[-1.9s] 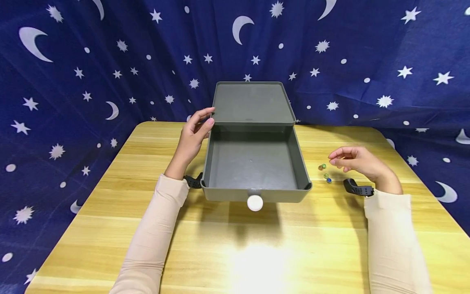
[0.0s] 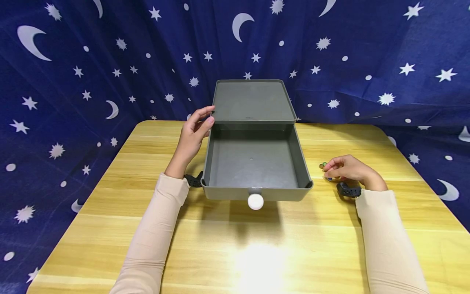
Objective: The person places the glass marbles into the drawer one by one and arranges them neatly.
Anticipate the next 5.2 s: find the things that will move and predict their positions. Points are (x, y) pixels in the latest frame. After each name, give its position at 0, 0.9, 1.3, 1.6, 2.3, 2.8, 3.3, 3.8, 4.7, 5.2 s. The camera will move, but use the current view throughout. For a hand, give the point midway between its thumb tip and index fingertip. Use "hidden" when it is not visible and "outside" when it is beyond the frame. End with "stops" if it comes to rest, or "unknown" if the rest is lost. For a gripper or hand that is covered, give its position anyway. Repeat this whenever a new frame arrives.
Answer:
yellow glass marble: (327, 174) (326, 172) (331, 165) (333, 161) (333, 156) (332, 153) (330, 150) (329, 148) (318, 146) (309, 147)
right hand: (332, 174) (333, 172) (339, 165) (342, 161) (341, 156) (340, 153) (337, 152) (336, 150) (326, 147) (317, 147)

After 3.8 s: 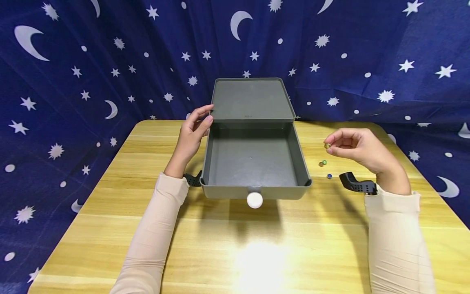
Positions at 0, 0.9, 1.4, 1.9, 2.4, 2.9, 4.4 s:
yellow glass marble: (328, 146) (317, 144) (307, 145) (300, 150) (294, 150) (286, 150) hidden
right hand: (335, 148) (325, 145) (316, 145) (308, 151) (300, 151) (292, 147) (318, 137)

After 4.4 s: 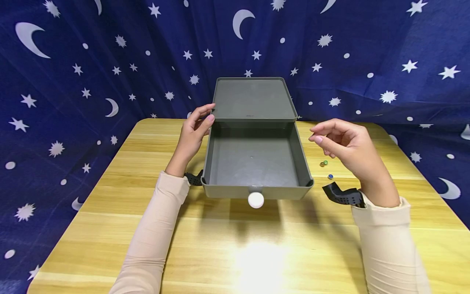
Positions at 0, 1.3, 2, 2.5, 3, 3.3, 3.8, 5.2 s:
right hand: (321, 137) (334, 150) (336, 160) (337, 165) (337, 170) (336, 172) (336, 175) (338, 170)

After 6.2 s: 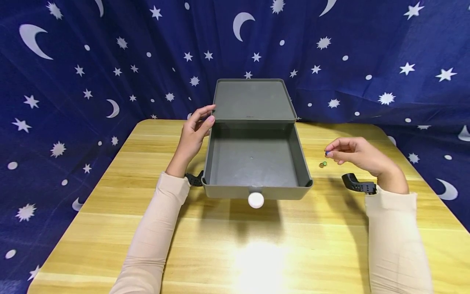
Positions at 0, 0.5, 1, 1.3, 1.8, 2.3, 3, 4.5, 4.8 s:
blue glass marble: (327, 154) (329, 142) (325, 139) (323, 138) (315, 140) (306, 141) (296, 145) hidden hidden
right hand: (336, 155) (338, 143) (334, 140) (332, 140) (324, 142) (315, 143) (303, 147) (296, 150) (296, 150)

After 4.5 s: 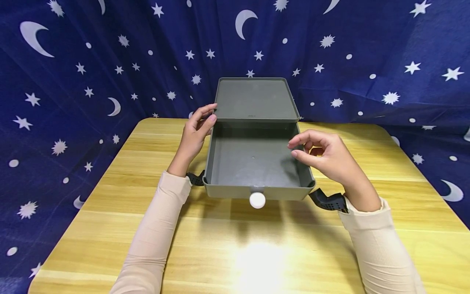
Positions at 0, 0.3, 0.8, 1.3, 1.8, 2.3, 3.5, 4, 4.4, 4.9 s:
right hand: (298, 150) (299, 149) (316, 141) (328, 135) (332, 137) (335, 141) (337, 149) (335, 154) (334, 157) (333, 160)

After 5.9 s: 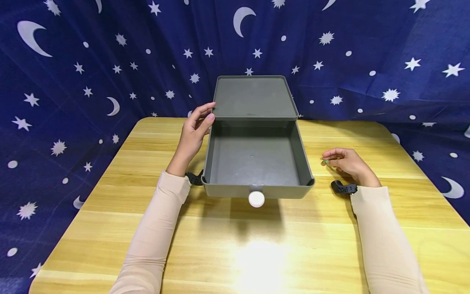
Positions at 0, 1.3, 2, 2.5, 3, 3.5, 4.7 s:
green glass marble: (326, 161) (331, 153) (331, 149) (328, 144) (327, 139) (325, 136) (313, 135)
right hand: (332, 159) (337, 151) (336, 149) (333, 144) (334, 140) (332, 137) (322, 135)

